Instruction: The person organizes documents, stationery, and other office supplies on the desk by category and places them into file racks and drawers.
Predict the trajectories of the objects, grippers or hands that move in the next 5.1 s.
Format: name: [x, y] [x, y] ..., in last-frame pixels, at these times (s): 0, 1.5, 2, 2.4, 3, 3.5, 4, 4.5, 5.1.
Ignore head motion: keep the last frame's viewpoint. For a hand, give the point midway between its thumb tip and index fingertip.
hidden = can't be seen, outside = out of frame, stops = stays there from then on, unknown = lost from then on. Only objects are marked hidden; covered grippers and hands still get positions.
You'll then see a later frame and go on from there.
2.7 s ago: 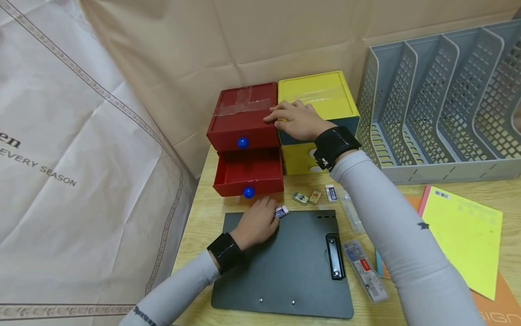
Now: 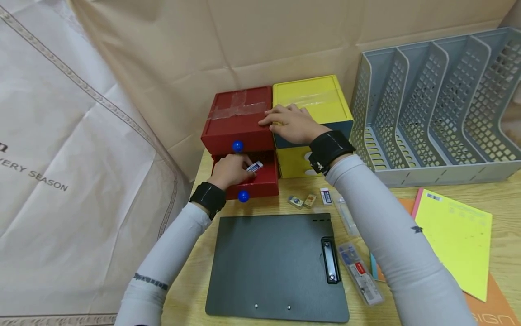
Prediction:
left hand: [254, 171] [275, 182] [292, 200] [300, 210] [308, 204] [309, 205] [304, 200] stops

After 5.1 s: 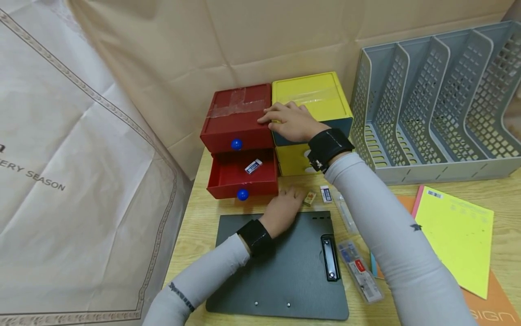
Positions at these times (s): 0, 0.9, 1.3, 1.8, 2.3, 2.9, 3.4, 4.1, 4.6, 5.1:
green and yellow eraser: hidden [300, 210] [279, 192] [253, 171] [243, 169] [238, 171] [235, 176] stops
left hand: [302, 199] [303, 210] [285, 195] [258, 173] [247, 170] [241, 171] [236, 177] [227, 175] stops

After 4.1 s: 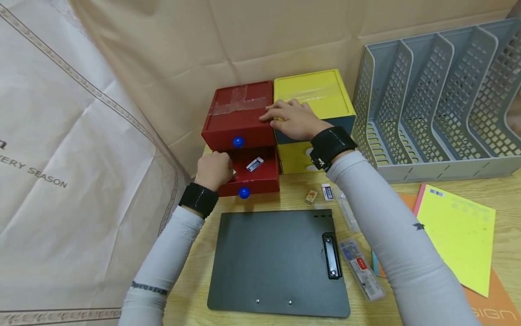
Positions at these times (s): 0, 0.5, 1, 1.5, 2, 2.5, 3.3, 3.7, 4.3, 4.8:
left hand: [229, 173] [231, 173] [231, 174] [238, 172] [239, 166] [258, 167] [292, 191] [295, 192] [316, 199] [320, 197]

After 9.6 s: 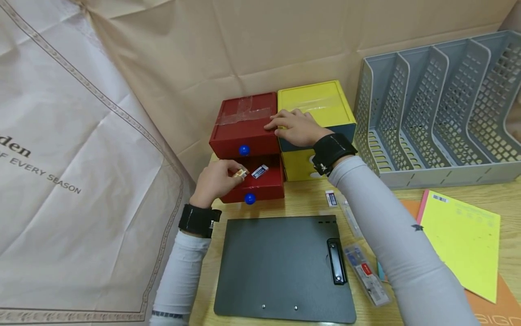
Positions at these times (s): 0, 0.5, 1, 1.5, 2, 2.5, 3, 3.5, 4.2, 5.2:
orange-yellow eraser: [240, 174] [245, 181] [248, 184] stops
left hand: [245, 175] [247, 182] [249, 183] [259, 177] [308, 231] [333, 210] [335, 202] [340, 206] [339, 206] [336, 202]

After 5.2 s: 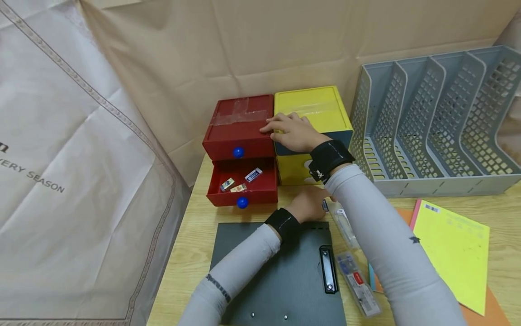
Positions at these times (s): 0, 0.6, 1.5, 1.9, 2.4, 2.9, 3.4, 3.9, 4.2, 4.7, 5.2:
blue and white eraser: [325, 206] [320, 208] [275, 178] [257, 176] [262, 180] [265, 183] [262, 177] stops
red drawer with blue knob: [243, 186] [243, 186] [243, 186] [243, 186] [243, 186] [243, 186] [243, 186] [243, 185] [242, 182] [242, 182] [243, 174]
left hand: [330, 207] [322, 210] [282, 180] [262, 173] [267, 179] [270, 177] [247, 205] [244, 202] [244, 198] [246, 199] [245, 187]

